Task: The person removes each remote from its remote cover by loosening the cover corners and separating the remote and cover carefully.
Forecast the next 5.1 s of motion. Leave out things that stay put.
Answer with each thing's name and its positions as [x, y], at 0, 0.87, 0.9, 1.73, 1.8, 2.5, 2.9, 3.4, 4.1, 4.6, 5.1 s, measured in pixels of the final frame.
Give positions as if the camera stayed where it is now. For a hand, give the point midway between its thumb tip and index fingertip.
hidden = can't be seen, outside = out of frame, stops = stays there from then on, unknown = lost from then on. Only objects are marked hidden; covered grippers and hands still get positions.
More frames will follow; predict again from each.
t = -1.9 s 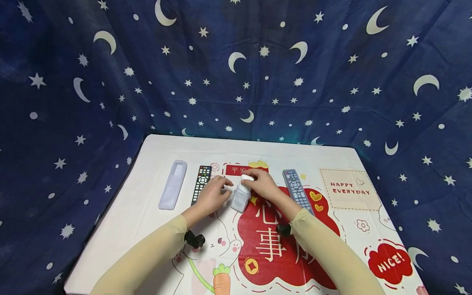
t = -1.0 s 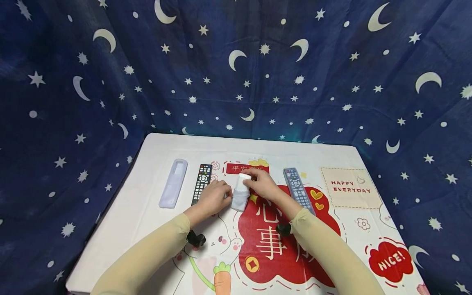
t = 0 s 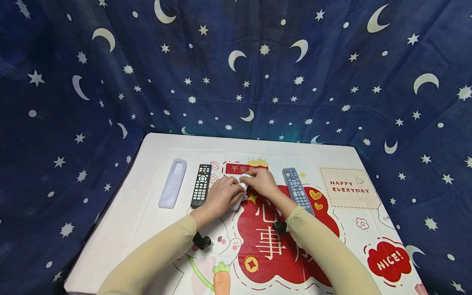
small white remote with blue face: [242, 190] [243, 191] [242, 191] [243, 182] stops
right hand: [244, 178] [245, 176] [246, 176] [249, 166] [248, 167] [246, 165] stops

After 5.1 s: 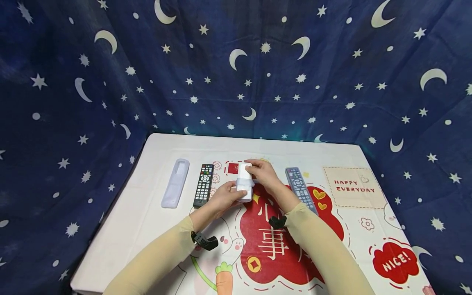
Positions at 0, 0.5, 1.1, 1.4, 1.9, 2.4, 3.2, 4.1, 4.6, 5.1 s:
left hand: [246, 190] [246, 189] [247, 184] [247, 186] [243, 184] [247, 187] [251, 193] [238, 185] [240, 191] [239, 191]

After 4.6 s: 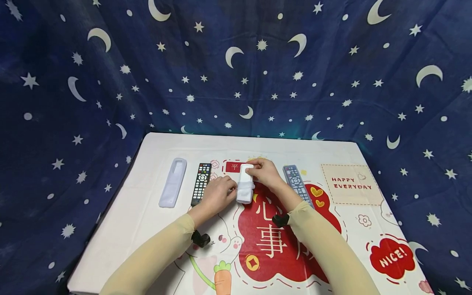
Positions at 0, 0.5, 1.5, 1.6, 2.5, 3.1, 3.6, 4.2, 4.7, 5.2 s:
small white remote with blue face: [246, 182] [245, 180] [249, 178] [248, 178] [250, 175] [250, 177] [250, 176] stops
left hand: [237, 190] [237, 190] [243, 193] stops
right hand: [248, 167] [249, 166] [253, 163] stops

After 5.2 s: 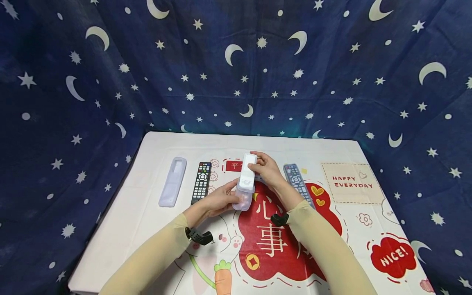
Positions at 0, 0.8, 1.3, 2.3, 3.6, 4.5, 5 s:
small white remote with blue face: [248, 172] [249, 172] [249, 173] [255, 168] [253, 167] [245, 182] [246, 186]
short translucent remote cover: [243, 197] [242, 202] [238, 203] [234, 201] [223, 181] [225, 182] [226, 183]
left hand: [244, 190] [245, 191] [245, 192] [240, 199] [225, 178] stops
right hand: [251, 159] [252, 160] [251, 160] [261, 155] [254, 167] [246, 190] [247, 197]

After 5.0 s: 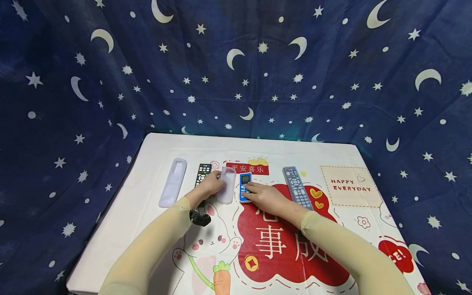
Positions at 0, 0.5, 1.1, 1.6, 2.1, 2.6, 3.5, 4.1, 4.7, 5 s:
long dark remote in translucent cover: [297, 189] [297, 189] [297, 189] [297, 189] [297, 189] [299, 193] [296, 185] [294, 179] [295, 171] [296, 170]
left hand: [224, 180] [223, 182] [236, 174] [270, 192] [288, 196] [301, 195] [291, 182] [289, 177] [291, 169] [291, 169]
right hand: [246, 199] [249, 201] [261, 189] [293, 174] [308, 182] [306, 188] [302, 183] [301, 175] [300, 170] [300, 170]

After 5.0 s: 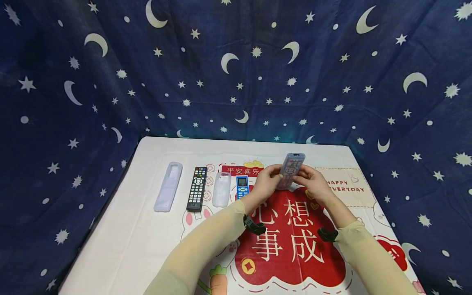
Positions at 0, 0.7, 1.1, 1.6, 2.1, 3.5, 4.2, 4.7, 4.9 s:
long dark remote in translucent cover: [290, 171] [290, 171] [291, 174] [291, 183] [288, 194] [287, 196] [287, 185] [288, 180] [289, 179]
left hand: [286, 171] [284, 172] [284, 174] [283, 184] [285, 191] [285, 189] [286, 180] [286, 176] [287, 175]
right hand: [295, 171] [293, 173] [294, 176] [294, 183] [294, 191] [294, 188] [296, 178] stops

